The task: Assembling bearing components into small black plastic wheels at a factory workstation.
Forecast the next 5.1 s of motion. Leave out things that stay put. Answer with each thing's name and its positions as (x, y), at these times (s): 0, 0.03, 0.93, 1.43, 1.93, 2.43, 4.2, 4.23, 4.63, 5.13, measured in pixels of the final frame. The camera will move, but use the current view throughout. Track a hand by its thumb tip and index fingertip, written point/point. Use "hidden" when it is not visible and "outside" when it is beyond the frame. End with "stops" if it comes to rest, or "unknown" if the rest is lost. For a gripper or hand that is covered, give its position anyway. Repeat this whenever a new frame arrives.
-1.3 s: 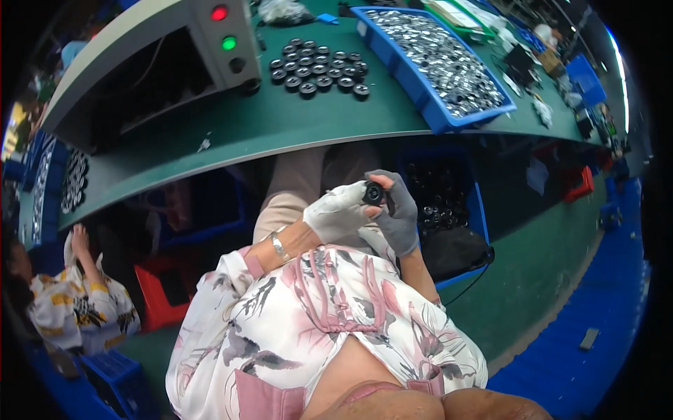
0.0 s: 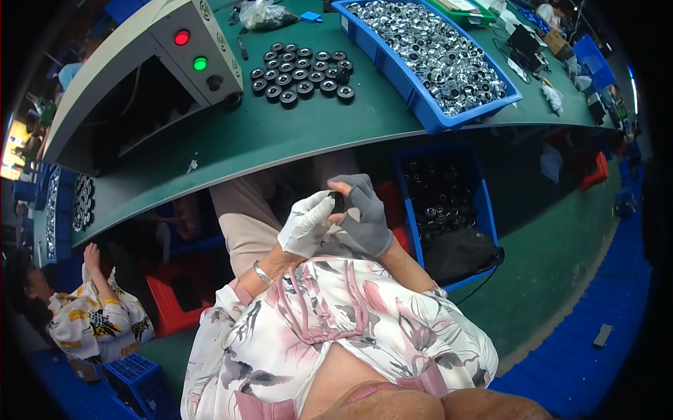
small black plastic wheel: (335, 202) (335, 201) (331, 202) (332, 194) (335, 186) (335, 162) (315, 184) (316, 184) (337, 200) (330, 163)
left hand: (330, 198)/(341, 200) (329, 199)/(340, 199) (325, 198)/(339, 198) (322, 198)/(337, 193) (323, 180)/(337, 185) (326, 162)/(334, 166) (307, 182)/(316, 173) (310, 185)/(318, 174) (336, 203)/(341, 184) (339, 187)/(343, 172)
right hand: (330, 215)/(334, 192) (330, 214)/(334, 191) (327, 213)/(327, 189) (343, 199)/(334, 181) (340, 180)/(337, 182) (336, 173)/(334, 163) (322, 184)/(317, 179) (323, 186)/(318, 181) (343, 190)/(338, 197) (368, 108)/(362, 92)

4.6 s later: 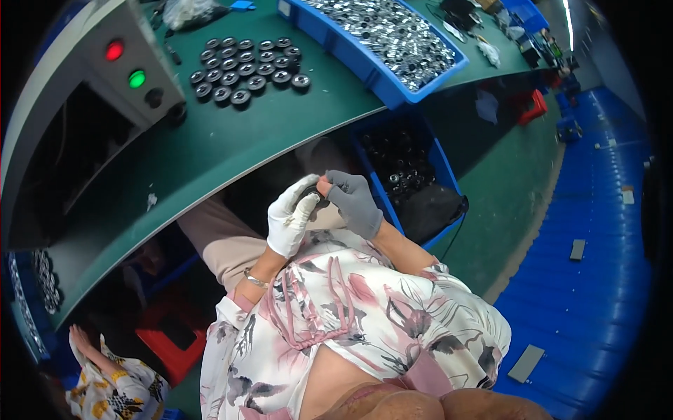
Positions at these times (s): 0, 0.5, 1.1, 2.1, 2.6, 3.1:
small black plastic wheel: (317, 195) (303, 160) (285, 114) (282, 140) (287, 148) (288, 149)
left hand: (316, 198)/(314, 177) (313, 181)/(311, 165) (271, 127)/(279, 119) (259, 134)/(284, 130) (263, 143)/(286, 136) (269, 143)/(289, 138)
right hand: (322, 184)/(317, 192) (333, 97)/(325, 81) (291, 124)/(280, 100) (282, 153)/(281, 125) (283, 164)/(283, 136) (285, 169)/(280, 135)

